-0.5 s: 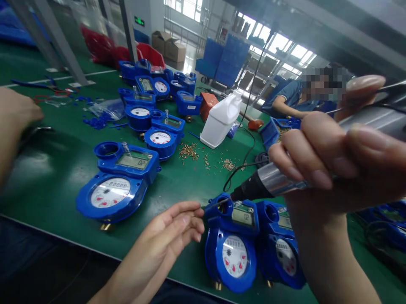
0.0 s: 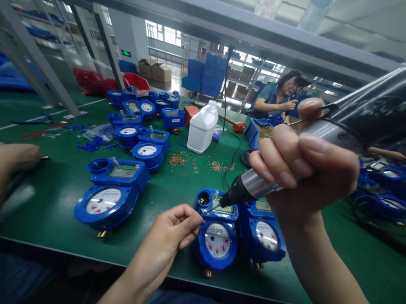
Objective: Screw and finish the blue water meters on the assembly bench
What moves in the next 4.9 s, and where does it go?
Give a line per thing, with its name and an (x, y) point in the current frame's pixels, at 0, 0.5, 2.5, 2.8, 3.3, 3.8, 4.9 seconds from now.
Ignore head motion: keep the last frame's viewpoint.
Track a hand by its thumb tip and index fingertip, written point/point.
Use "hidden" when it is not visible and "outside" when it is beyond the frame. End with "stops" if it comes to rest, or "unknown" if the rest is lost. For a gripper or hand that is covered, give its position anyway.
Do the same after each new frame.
electric screwdriver: (317, 144) outside (260, 144) (264, 152) (285, 153) (316, 153) (354, 169)
blue water meter: (216, 230) (216, 230) (202, 232) (201, 231) (202, 231) stops
left hand: (204, 215)/(200, 225) (212, 207)/(214, 224) (194, 231)/(185, 217) (193, 232)/(182, 216) (193, 232)/(181, 216) unknown

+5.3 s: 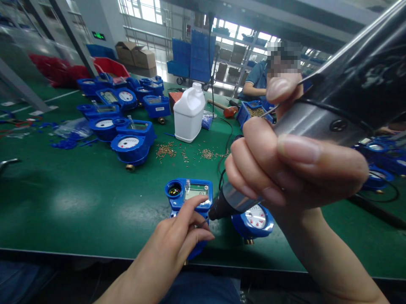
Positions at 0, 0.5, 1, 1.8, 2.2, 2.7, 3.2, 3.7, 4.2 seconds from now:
electric screwdriver: hidden (276, 97) (249, 116) (250, 125) (248, 123) (239, 124) (314, 101) outside outside
blue water meter: (252, 218) (252, 218) (250, 207) (251, 208) (252, 208) (254, 208) (254, 207) (256, 202) (256, 202)
left hand: (210, 224)/(210, 197) (255, 260)/(259, 235) (249, 243)/(252, 212) (246, 234)/(262, 220) (246, 234)/(262, 220) (247, 234)/(262, 221) (262, 239)/(265, 228) (244, 213)/(260, 218) (262, 228)/(274, 227)

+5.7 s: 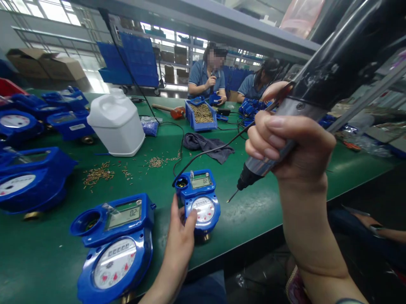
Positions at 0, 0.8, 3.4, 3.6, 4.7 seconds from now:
electric screwdriver: (298, 110) (242, 135) (192, 164) stops
blue water meter: (117, 249) (117, 249) (117, 249) (117, 249) outside
blue water meter: (200, 203) (192, 222) (195, 219) (195, 219) (53, 247)
left hand: (195, 204)/(176, 195) (186, 217)/(172, 206) unknown
right hand: (272, 121)/(278, 97) (236, 150)/(231, 138) (207, 163)/(209, 154) (225, 180)/(225, 174) (48, 246)/(82, 225)

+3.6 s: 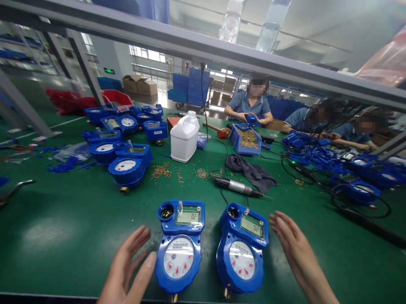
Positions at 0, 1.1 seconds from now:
blue water meter: (180, 245) (61, 218)
blue water meter: (241, 249) (140, 222)
left hand: (155, 243)/(142, 223) (51, 216)/(21, 212)
right hand: (278, 218)/(274, 210) (145, 222)/(155, 212)

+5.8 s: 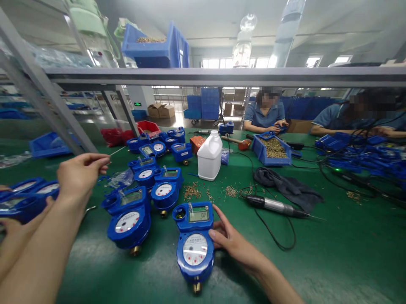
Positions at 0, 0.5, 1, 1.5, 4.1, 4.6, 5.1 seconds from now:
left hand: (117, 155)/(114, 156) (257, 298)/(262, 300) (237, 267)/(240, 254) (232, 257)/(236, 252) outside outside outside
right hand: (213, 228)/(216, 207) (244, 258)/(242, 257) (249, 258)/(243, 263) (258, 238)/(256, 245) unknown

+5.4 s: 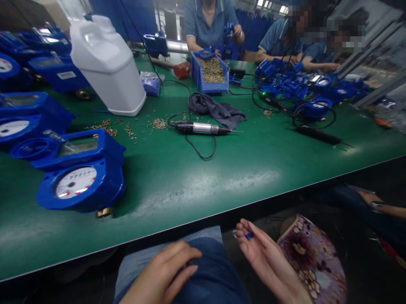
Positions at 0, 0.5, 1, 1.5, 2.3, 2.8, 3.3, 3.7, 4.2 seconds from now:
blue water meter: (81, 173) (81, 173) (81, 173) (81, 173) (59, 169) (66, 168) (71, 168) (87, 173) (45, 155)
small blue plastic plugs: (249, 236) (171, 216) (136, 210) (138, 191) hidden hidden hidden hidden (118, 186)
left hand: (192, 265)/(203, 255) (159, 225)/(172, 211) (92, 232)/(104, 217) (47, 210)/(53, 205) (17, 176)/(31, 174) (14, 171)/(28, 162) (41, 160)/(50, 151) (41, 163)/(51, 151) (86, 198)/(97, 180)
right hand: (248, 224)/(242, 220) (175, 200)/(155, 197) (137, 195)/(126, 196) (138, 181)/(134, 185) (106, 176)/(95, 185) (97, 173)/(87, 182) (93, 173)/(74, 185) (128, 172)/(122, 185) (120, 180)/(117, 184)

